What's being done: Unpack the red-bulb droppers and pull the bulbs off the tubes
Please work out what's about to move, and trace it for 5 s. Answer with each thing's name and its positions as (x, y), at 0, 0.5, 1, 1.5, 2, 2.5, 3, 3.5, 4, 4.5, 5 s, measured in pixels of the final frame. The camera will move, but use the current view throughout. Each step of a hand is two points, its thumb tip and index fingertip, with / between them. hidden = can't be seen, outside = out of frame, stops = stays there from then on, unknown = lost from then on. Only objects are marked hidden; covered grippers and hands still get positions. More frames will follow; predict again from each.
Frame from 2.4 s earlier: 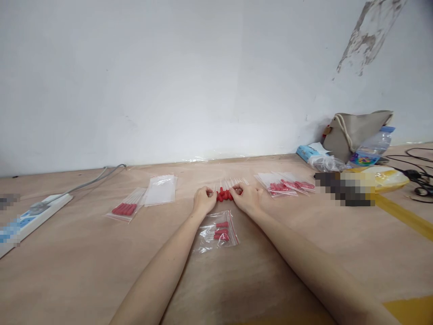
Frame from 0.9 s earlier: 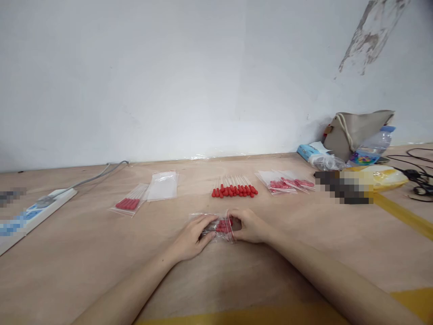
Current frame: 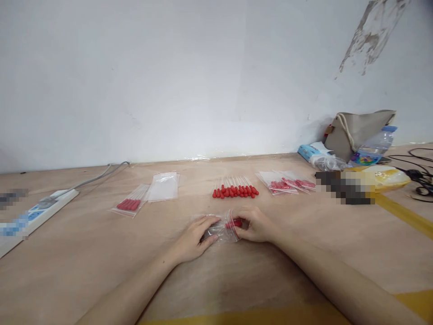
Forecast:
clear zip bag: (214, 227) (215, 227) (212, 226) (209, 228) (209, 228) (209, 228) (209, 228) (209, 229) (206, 236) (163, 186) (162, 187)
bunch of red-bulb droppers: (227, 225) (241, 217) (242, 193) (203, 191) (209, 189) stops
clear zip bag: (132, 200) (132, 200) (132, 200) (132, 200) (132, 200) (132, 200) (132, 200) (132, 200) (132, 200) (132, 200) (121, 220)
left hand: (217, 236)/(222, 219) (212, 239)/(219, 219) (218, 215)/(222, 210) (212, 187)/(212, 193) (214, 185)/(209, 188) (206, 187)/(204, 187) (206, 188)/(204, 190) (209, 207)/(212, 200) (205, 225)/(200, 222) (155, 185)/(145, 189) (124, 216)/(112, 221)
right hand: (236, 228)/(229, 224) (246, 221)/(241, 217) (248, 199)/(249, 194) (235, 223)/(229, 219) (234, 228)/(230, 230) (233, 228)/(230, 231) (233, 229)/(229, 231) (230, 242)/(222, 231) (234, 239)/(224, 228) stops

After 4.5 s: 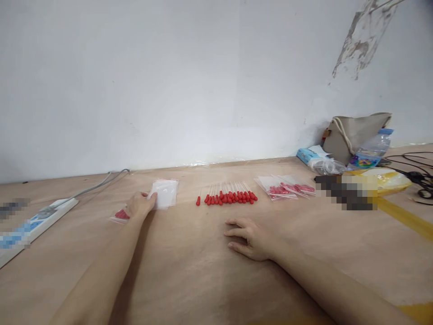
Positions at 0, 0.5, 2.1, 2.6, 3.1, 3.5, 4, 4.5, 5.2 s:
clear zip bag: (125, 210) (118, 230) (210, 241) (210, 240) (211, 244) (212, 243) (209, 245) (209, 247) (209, 243)
left hand: (154, 193)/(145, 196) (123, 225)/(110, 230) (227, 231)/(233, 231) (226, 228)/(233, 230) (230, 231)/(232, 232) (226, 228)/(228, 231) (226, 230)/(229, 232) (224, 229)/(229, 229) (226, 231)/(229, 235)
right hand: (232, 247)/(225, 236) (233, 247)/(225, 236) (230, 235)/(231, 218) (231, 236)/(232, 217) (226, 237)/(232, 221) (232, 229)/(232, 223) (233, 240)/(230, 227) (235, 236)/(236, 239) (235, 236)/(234, 242)

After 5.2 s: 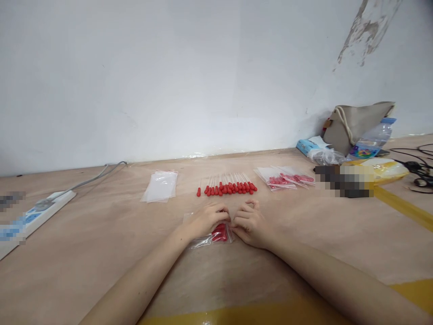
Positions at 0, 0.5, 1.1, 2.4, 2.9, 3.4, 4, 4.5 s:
small bunch of red-bulb droppers: hidden hidden hidden hidden (225, 221) (236, 213) (243, 188) (211, 194)
left hand: (226, 220)/(229, 224) (226, 219)/(228, 222) (223, 220)/(223, 222) (211, 237)/(213, 217) (211, 236)/(213, 217) (211, 235)/(213, 219) (215, 209)/(219, 208) (217, 190)/(215, 189)
right hand: (235, 225)/(233, 231) (233, 222)/(231, 226) (233, 221)/(232, 227) (225, 225)/(222, 222) (226, 229)/(225, 223) (243, 216)/(240, 212) (251, 195)/(249, 187) (236, 219)/(229, 213)

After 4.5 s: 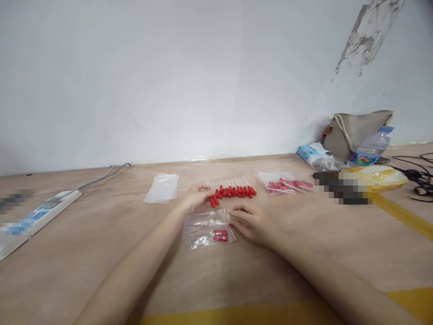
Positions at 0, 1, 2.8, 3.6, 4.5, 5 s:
single red-bulb dropper: (230, 225) (229, 223) hidden (203, 191) stops
small bunch of red-bulb droppers: (214, 236) (214, 236) (214, 236) (216, 234) (231, 220) (243, 212)
right hand: (235, 222)/(228, 216) (238, 223)/(236, 219) (235, 222)/(233, 222) (227, 242)/(223, 232) (243, 226)/(236, 221) (249, 207)/(248, 206)

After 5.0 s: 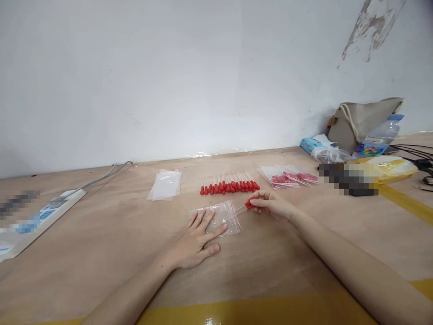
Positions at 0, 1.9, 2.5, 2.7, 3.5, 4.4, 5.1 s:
clear zip bag: (216, 220) (214, 222) (216, 220) (214, 222) (156, 195) (153, 199) (154, 198)
small bunch of red-bulb droppers: (246, 207) (204, 186) stops
zip bag of red-bulb droppers: hidden hidden hidden hidden (286, 178) (263, 182) (220, 236)
left hand: (218, 248)/(225, 226) (214, 174)/(209, 177) (214, 231)/(220, 212) (211, 218)/(213, 205) (148, 193)/(143, 197) (176, 197)/(173, 194) (218, 238)/(227, 220)
right hand: (252, 201)/(252, 200) (239, 217)/(232, 210) (233, 242)/(220, 225) (234, 242)/(221, 227) (288, 179)/(296, 176) (284, 171)/(281, 177) (231, 231)/(226, 218)

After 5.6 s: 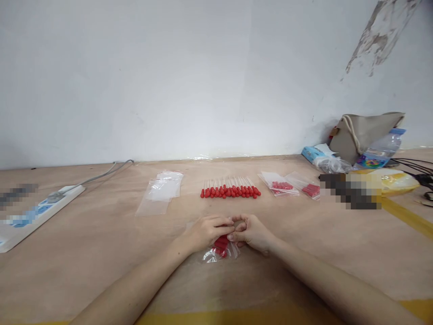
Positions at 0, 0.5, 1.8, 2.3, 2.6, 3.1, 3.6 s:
zip bag of red-bulb droppers: (216, 242) (214, 240) (215, 239) (219, 235) (221, 231) stops
small bunch of red-bulb droppers: hidden hidden hidden hidden (224, 223) (227, 224) (241, 217)
left hand: (229, 233)/(237, 231) (228, 231)/(228, 232) (226, 227)/(227, 227) (223, 228)/(227, 214) (216, 240)/(220, 217) stops
right hand: (227, 238)/(229, 223) (231, 234)/(230, 218) (230, 226)/(235, 229) (240, 225)/(230, 222) (233, 233)/(228, 222) (227, 233)/(228, 226) (245, 219)/(245, 213)

